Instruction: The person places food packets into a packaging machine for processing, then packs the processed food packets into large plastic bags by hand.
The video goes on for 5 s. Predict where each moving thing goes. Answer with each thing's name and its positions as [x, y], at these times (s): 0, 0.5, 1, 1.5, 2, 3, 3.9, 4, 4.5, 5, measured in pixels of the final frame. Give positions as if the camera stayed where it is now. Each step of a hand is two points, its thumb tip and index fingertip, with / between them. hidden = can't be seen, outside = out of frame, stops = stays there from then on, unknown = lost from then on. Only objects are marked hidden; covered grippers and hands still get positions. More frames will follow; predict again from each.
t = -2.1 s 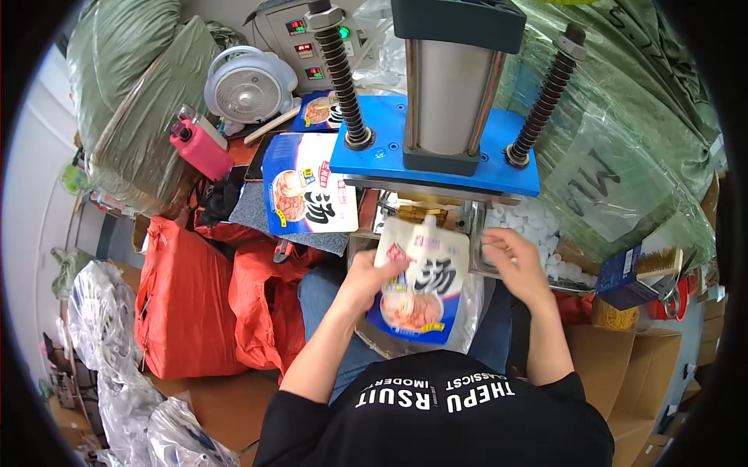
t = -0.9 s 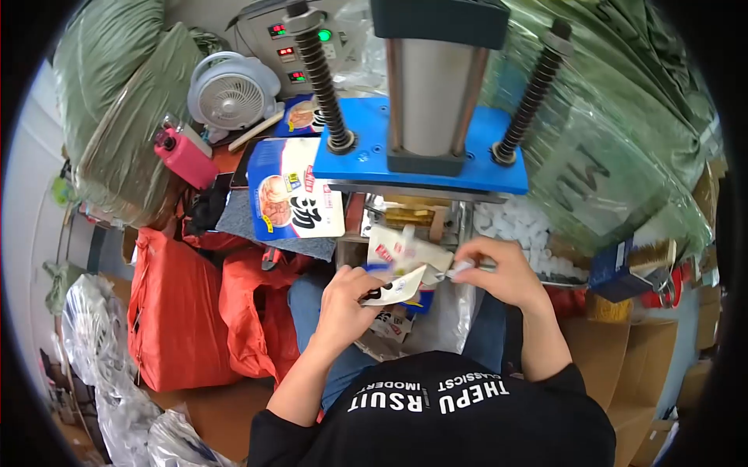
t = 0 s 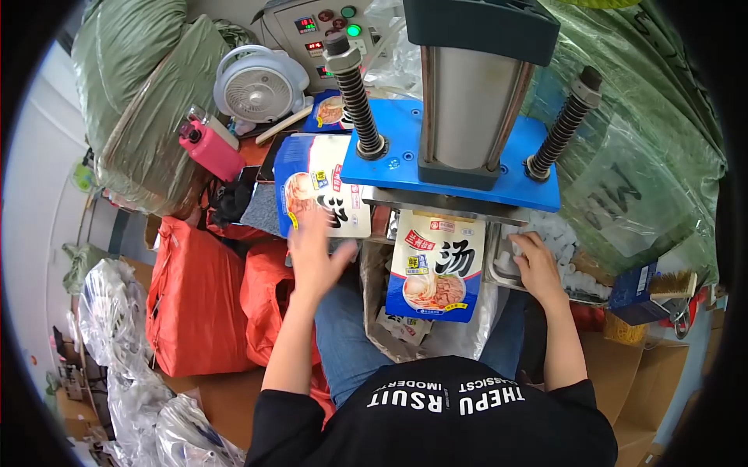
printed soup pouch: [324, 195] [336, 223] [436, 300] [435, 264] [434, 266] hidden hidden hidden hidden hidden
printed soup pouch: hidden [325, 198] [325, 198] [325, 198] [341, 232] [444, 316] [437, 266] [437, 266] hidden hidden
printed soup pouch: hidden hidden hidden hidden [309, 166] [309, 166] [342, 231] [341, 228] [436, 323] [437, 267]
white plastic spout: hidden [523, 244] [477, 291] hidden hidden hidden hidden hidden hidden hidden
white plastic spout: hidden hidden hidden hidden [509, 245] [474, 284] hidden hidden hidden hidden
white plastic spout: hidden hidden hidden hidden hidden hidden hidden hidden [460, 287] [453, 267]
left hand: [343, 248]/[328, 211] [332, 243]/[332, 239] [408, 309]/[409, 297] [418, 252]/[420, 248] [342, 266]/[338, 245] [434, 316]/[434, 312] [337, 270]/[339, 248] [332, 256]/[338, 243] [419, 320]/[418, 315] [422, 239]/[423, 239]
right hand: [517, 259]/[514, 237] [522, 247]/[521, 237] [474, 301]/[474, 283] [520, 256]/[519, 231] [512, 248]/[512, 238] [471, 295]/[469, 282] [508, 248]/[504, 232] [511, 247]/[508, 230] [460, 297]/[453, 282] [518, 250]/[520, 244]

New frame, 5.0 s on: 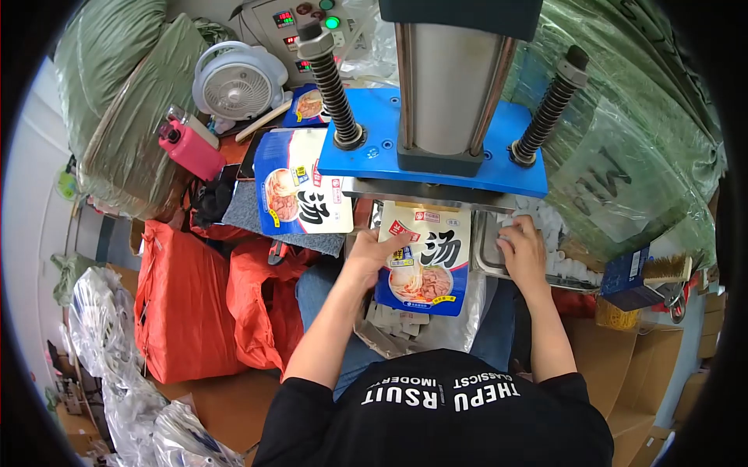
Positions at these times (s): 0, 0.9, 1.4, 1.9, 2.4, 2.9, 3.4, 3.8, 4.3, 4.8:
printed soup pouch: [305, 193] [413, 294] [423, 261] [418, 259] [418, 259] hidden hidden hidden hidden hidden
printed soup pouch: hidden [305, 194] [305, 194] [321, 231] [413, 292] [425, 260] [425, 247] [425, 247] hidden hidden
printed soup pouch: hidden hidden hidden [306, 202] [306, 202] [306, 202] [318, 227] [410, 283] [423, 260] [419, 256]
printed soup pouch: hidden hidden hidden hidden hidden hidden [306, 195] [306, 195] [306, 195] [320, 222]
white plastic spout: [439, 258] [424, 223] hidden hidden hidden hidden hidden hidden hidden hidden
white plastic spout: hidden [449, 274] [442, 260] [435, 247] [428, 232] hidden hidden hidden hidden hidden
white plastic spout: hidden hidden hidden [499, 224] [444, 272] [440, 250] [436, 228] [432, 210] hidden hidden
white plastic spout: hidden hidden hidden hidden hidden hidden [503, 225] [450, 268] hidden hidden
left hand: [406, 231]/[407, 231] [397, 306]/[393, 295] [412, 240]/[412, 236] [322, 265]/[323, 248] [398, 302]/[395, 293] [415, 235]/[415, 232] [316, 256]/[318, 241] [386, 295]/[387, 283] [406, 240]/[408, 238] [322, 263]/[322, 238]
right hand: [505, 239]/[508, 233] [452, 286]/[444, 268] [503, 256]/[502, 235] [504, 231]/[498, 221] [449, 281]/[438, 265] [501, 234]/[501, 216] [503, 229]/[501, 221] [453, 276]/[449, 260] [496, 227]/[500, 210] [503, 228]/[515, 226]

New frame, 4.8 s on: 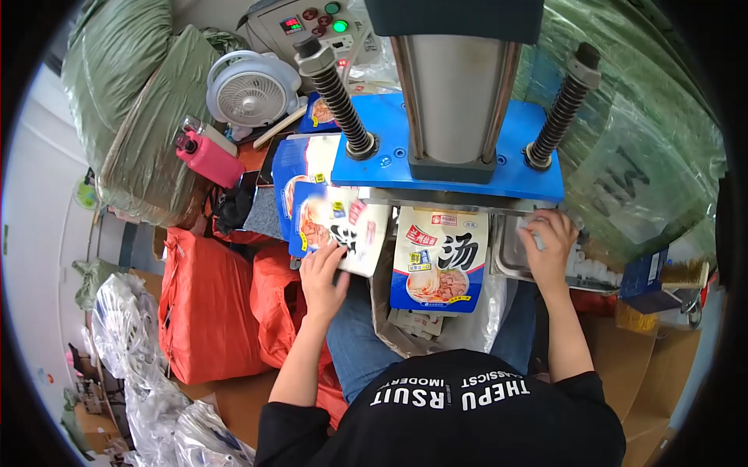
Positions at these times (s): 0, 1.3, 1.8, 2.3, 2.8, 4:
printed soup pouch: [339, 228] [440, 262] [440, 262] hidden hidden hidden
printed soup pouch: [304, 166] [304, 166] [349, 243] [437, 311] [441, 261] [420, 276]
printed soup pouch: hidden hidden [317, 207] [317, 207] [317, 207] [431, 302]
white plastic spout: hidden [530, 227] [498, 264] [464, 269] hidden hidden
left hand: [342, 267]/[342, 243] [343, 210]/[318, 186] [349, 269]/[349, 257] [434, 307]/[433, 300] [433, 240]/[432, 237] [416, 321]/[417, 313]
right hand: [521, 229]/[533, 227] [524, 233]/[526, 215] [503, 266]/[500, 247] [463, 290]/[462, 264] [522, 279]/[519, 259] [466, 296]/[460, 276]

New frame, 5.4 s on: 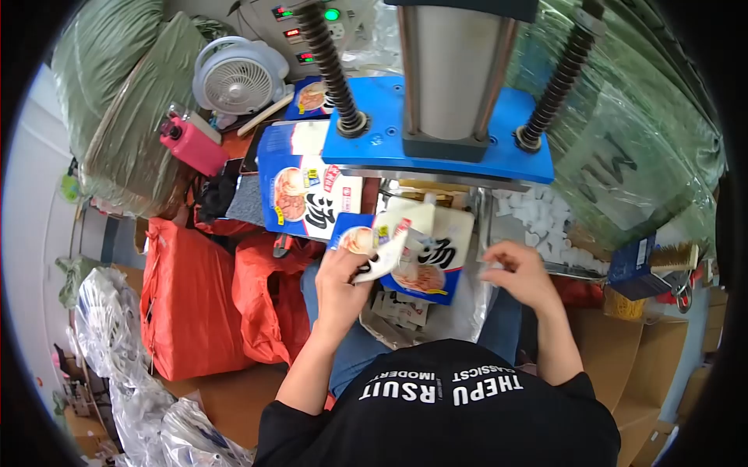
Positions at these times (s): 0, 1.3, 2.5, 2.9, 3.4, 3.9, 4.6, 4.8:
printed soup pouch: [376, 242] [430, 268] [439, 243] hidden hidden hidden hidden hidden
printed soup pouch: [309, 196] [309, 196] [428, 281] [429, 261] [442, 237] [442, 237] hidden hidden
printed soup pouch: hidden hidden [310, 186] [310, 186] [312, 195] [391, 254] [440, 301] [427, 259]
white plastic spout: [491, 267] [439, 205] [441, 204] hidden hidden hidden hidden hidden
white plastic spout: hidden hidden [454, 268] [433, 195] hidden hidden hidden hidden
white plastic spout: hidden hidden hidden hidden hidden [475, 261] [470, 256] [436, 198]
left hand: [371, 267]/[368, 258] [420, 258]/[421, 251] [395, 292]/[397, 278] [418, 242]/[416, 235] [331, 248]/[320, 211] [374, 282]/[374, 268] [426, 298]/[425, 296] [411, 245]/[414, 245]
right hand: [486, 273]/[488, 264] [492, 260]/[495, 222] [456, 273]/[450, 264] [512, 242]/[511, 217] [510, 227]/[507, 216] [481, 266]/[478, 252] [470, 277]/[462, 253] [510, 241]/[508, 214]

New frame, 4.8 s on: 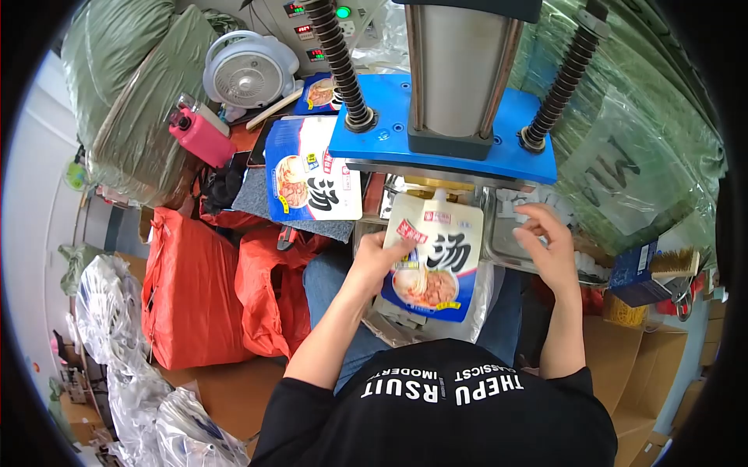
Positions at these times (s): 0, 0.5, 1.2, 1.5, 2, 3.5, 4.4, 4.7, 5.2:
printed soup pouch: [314, 181] [314, 181] [322, 201] [422, 279] [432, 243] hidden hidden hidden hidden
printed soup pouch: hidden hidden hidden [314, 193] [314, 193] [433, 245] [439, 240] hidden hidden
printed soup pouch: hidden hidden hidden hidden hidden [314, 179] [373, 237] [431, 299] [430, 246]
white plastic spout: [441, 196] [433, 215] [423, 242] hidden hidden hidden hidden hidden hidden
white plastic spout: hidden hidden [495, 264] [475, 260] hidden hidden hidden hidden hidden
left hand: [414, 242]/[417, 242] [334, 218]/[320, 189] [320, 234]/[320, 226] [401, 285]/[401, 274] [415, 225]/[416, 224] [418, 222]/[419, 220] [371, 265]/[372, 252] [420, 300]/[422, 289] [420, 228]/[419, 222]
right hand: [513, 241]/[511, 215] [522, 249]/[523, 236] [497, 253]/[487, 253] [475, 268]/[475, 257] [511, 217]/[513, 192] [501, 213]/[507, 199] [475, 254]/[469, 241] [455, 271]/[449, 253] [505, 218]/[502, 200]

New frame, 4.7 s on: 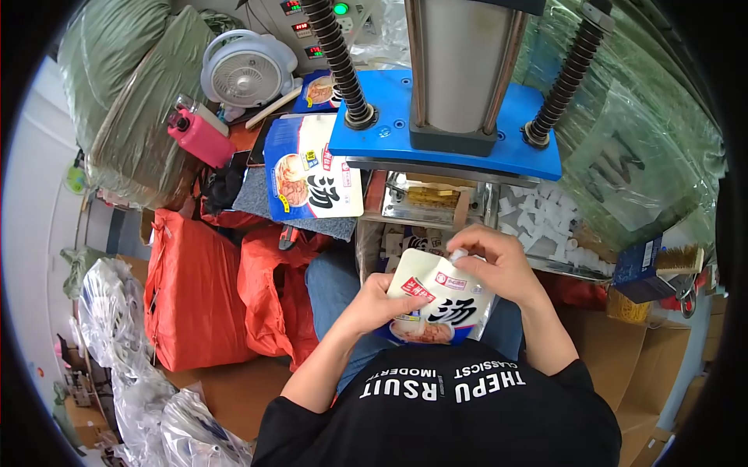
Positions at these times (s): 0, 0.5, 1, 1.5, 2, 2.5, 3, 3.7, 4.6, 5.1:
printed soup pouch: [435, 298] [433, 244] [432, 244] hidden hidden hidden hidden hidden hidden hidden
printed soup pouch: [314, 180] [314, 180] [323, 205] [431, 296] [434, 242] [434, 242] hidden hidden hidden hidden
printed soup pouch: hidden hidden [315, 179] [315, 179] [315, 179] [325, 214] [438, 293] [435, 243] hidden hidden
printed soup pouch: hidden hidden hidden hidden hidden [302, 157] [302, 157] [318, 189] [437, 271] [438, 241]
white plastic spout: hidden hidden [513, 214] [459, 249] hidden hidden hidden hidden hidden hidden
white plastic spout: hidden hidden hidden hidden hidden [493, 238] [458, 243] hidden hidden hidden
left hand: [424, 299]/[426, 288] [423, 225]/[422, 219] [325, 230]/[325, 221] [422, 289]/[423, 284] [398, 219]/[394, 205] [328, 239]/[329, 226] [426, 288]/[427, 283] [344, 240]/[335, 204] [425, 251]/[425, 249] [328, 194]/[299, 164]
right hand: [459, 269]/[453, 251] [508, 214]/[505, 196] [523, 210]/[523, 200] [457, 262]/[454, 242] [505, 233]/[507, 219] [499, 227]/[495, 223] [465, 257]/[457, 238] [515, 202]/[517, 193] [490, 249]/[490, 224] [520, 217]/[519, 205]

